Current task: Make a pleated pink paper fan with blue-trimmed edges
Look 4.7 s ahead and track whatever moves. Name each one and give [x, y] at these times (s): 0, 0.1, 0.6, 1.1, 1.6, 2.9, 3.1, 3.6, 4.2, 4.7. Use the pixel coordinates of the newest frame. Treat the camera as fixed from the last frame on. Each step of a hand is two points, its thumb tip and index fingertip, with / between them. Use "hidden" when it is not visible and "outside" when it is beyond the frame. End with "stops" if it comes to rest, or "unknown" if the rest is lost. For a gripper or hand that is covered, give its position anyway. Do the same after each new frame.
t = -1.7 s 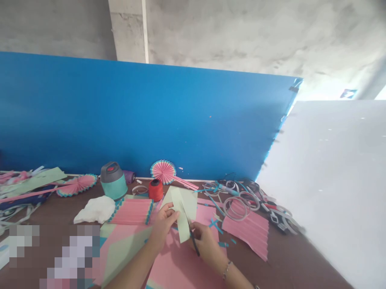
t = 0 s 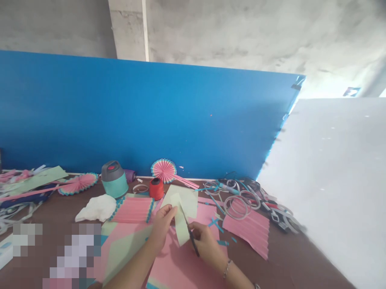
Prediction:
black-handled scissors: [191, 233] [191, 233] [190, 232] [191, 231] [191, 230] [218, 205] [219, 206] [216, 211] [221, 212] [221, 212]
small light green paper piece: [181, 223] [181, 223] [180, 223] [181, 223] [182, 223] [171, 193] [178, 195] hidden hidden hidden
thin light green paper strip: hidden hidden hidden hidden hidden hidden [189, 222] [187, 204] [179, 221] [184, 229]
left hand: [179, 207]/[172, 217] [179, 207]/[172, 218] [179, 208]/[172, 218] [182, 211]/[177, 221] [183, 212]/[178, 221] [175, 203]/[172, 195] [188, 223]/[189, 220] [182, 220]/[182, 223] [177, 229]/[177, 235] [182, 235]/[181, 240]
right hand: [191, 241]/[184, 237] [191, 242]/[185, 238] [190, 241]/[187, 238] [188, 238]/[187, 236] [188, 238]/[187, 235] [214, 211]/[220, 209] [218, 213]/[221, 218] [217, 216]/[219, 218] [203, 228]/[200, 228] [210, 224]/[198, 206]

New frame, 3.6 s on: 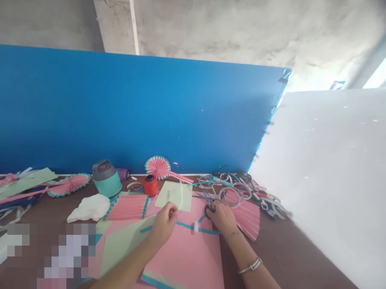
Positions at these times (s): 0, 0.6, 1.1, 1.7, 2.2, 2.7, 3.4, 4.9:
thin light green paper strip: [181, 198] [174, 215] [179, 223] [177, 222] [175, 223] [176, 226] [176, 226] [183, 228]
left hand: [177, 214]/[177, 217] [172, 222]/[172, 229] [176, 228]/[176, 232] [165, 223]/[165, 221] [160, 219]/[160, 217] [158, 223]/[161, 219] [157, 223]/[161, 218] [176, 237]/[184, 228]
right hand: [211, 209]/[213, 210] [197, 220]/[194, 221] [203, 216]/[192, 200] [190, 223]/[189, 231] [194, 225]/[189, 227] [195, 227]/[191, 227] stops

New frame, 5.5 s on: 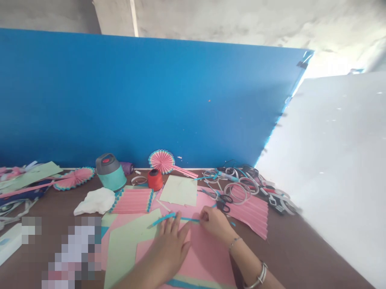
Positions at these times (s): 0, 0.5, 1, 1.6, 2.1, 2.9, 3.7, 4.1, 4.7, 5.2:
black-handled scissors: [220, 200] [220, 200] [220, 200] [220, 200] [218, 199] [203, 197] [202, 207] [204, 204] [198, 215] [197, 216]
pink sheet with blue-trimmed edges: [185, 251] [185, 251] [185, 251] [187, 255] [192, 257] stops
small light green paper piece: hidden hidden hidden hidden hidden hidden [191, 206] [190, 200] [177, 198] [178, 198]
thin light green paper strip: [189, 222] [189, 222] [188, 223] [184, 226] [184, 234] [180, 237] stops
left hand: [188, 241]/[190, 224] [188, 242]/[189, 223] [186, 242]/[185, 221] [165, 212]/[170, 205] [170, 214]/[175, 205] [165, 212]/[172, 211] [195, 221]/[197, 215] [189, 201]/[188, 206] [174, 191]/[170, 195] [175, 192]/[174, 195]
right hand: [206, 222]/[201, 220] [211, 225]/[209, 223] [206, 221]/[212, 219] [204, 221]/[205, 222] [225, 205]/[221, 200] [205, 204]/[203, 193] [194, 209]/[197, 206] [196, 208]/[198, 202] [194, 223]/[194, 216] [191, 224]/[193, 220]

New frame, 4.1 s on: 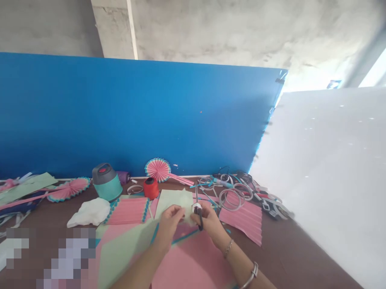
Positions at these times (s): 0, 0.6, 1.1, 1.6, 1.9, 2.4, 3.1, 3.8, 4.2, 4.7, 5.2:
black-handled scissors: [198, 211] [193, 222] [192, 223] [192, 223] [192, 223] [193, 223] [193, 223] [193, 223] [198, 225] stops
small light green paper piece: [186, 207] [173, 206] [174, 206] [174, 206] [174, 206] [174, 205] [174, 205] [174, 205] [173, 206] [178, 200] [179, 204]
left hand: [184, 208]/[183, 214] [169, 199]/[166, 203] [171, 200]/[170, 203] [172, 201]/[170, 204] [172, 201]/[170, 204] [172, 201]/[170, 205] [172, 201]/[170, 205] [172, 201]/[169, 206] [171, 201]/[167, 204] [176, 204]/[175, 204] [178, 206]/[177, 206]
right hand: [192, 216]/[194, 210] [189, 231]/[190, 224] [187, 233]/[189, 228] [186, 232]/[189, 229] [187, 231]/[189, 229] [187, 231]/[189, 228] [186, 231]/[190, 230] [187, 230]/[192, 232] [195, 234]/[196, 231] [201, 235]/[203, 235] [201, 236]/[202, 236]

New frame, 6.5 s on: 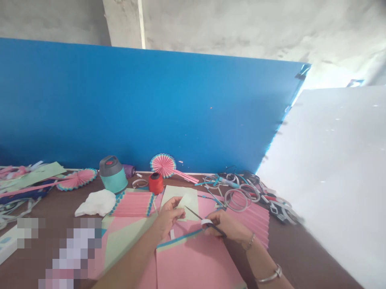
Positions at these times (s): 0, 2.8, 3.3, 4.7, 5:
black-handled scissors: [206, 222] [212, 204] stops
small light green paper piece: [183, 204] [208, 191] stops
left hand: [185, 211]/[185, 201] [194, 258]/[205, 253] [193, 256]/[203, 248] [197, 258]/[203, 247] [197, 258]/[204, 246]
right hand: [206, 233]/[206, 233] [211, 230]/[211, 231] [210, 228]/[210, 230] [212, 229]/[216, 230] [213, 230]/[219, 231]

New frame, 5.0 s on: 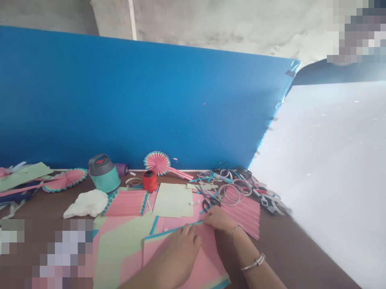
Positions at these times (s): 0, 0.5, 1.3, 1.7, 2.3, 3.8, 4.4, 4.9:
black-handled scissors: [207, 200] [207, 200] [207, 200] [206, 200] [206, 199] [196, 210] [193, 209] [216, 195]
pink sheet with blue-trimmed edges: [186, 260] [186, 260] [185, 258] [183, 255] [180, 251] [177, 248] [181, 251] [193, 203]
left hand: [192, 253]/[198, 240] [193, 253]/[199, 239] [191, 220]/[193, 215] [188, 214]/[190, 219] [187, 206]/[185, 213] [182, 204]/[182, 208] [185, 208]/[187, 209] [195, 211]/[197, 230]
right hand: [208, 224]/[213, 225] [203, 221]/[215, 224] [198, 217]/[201, 220] [210, 202]/[210, 203] [207, 203]/[205, 194] [202, 218]/[193, 213] [193, 219]/[188, 204] [211, 193]/[215, 186]

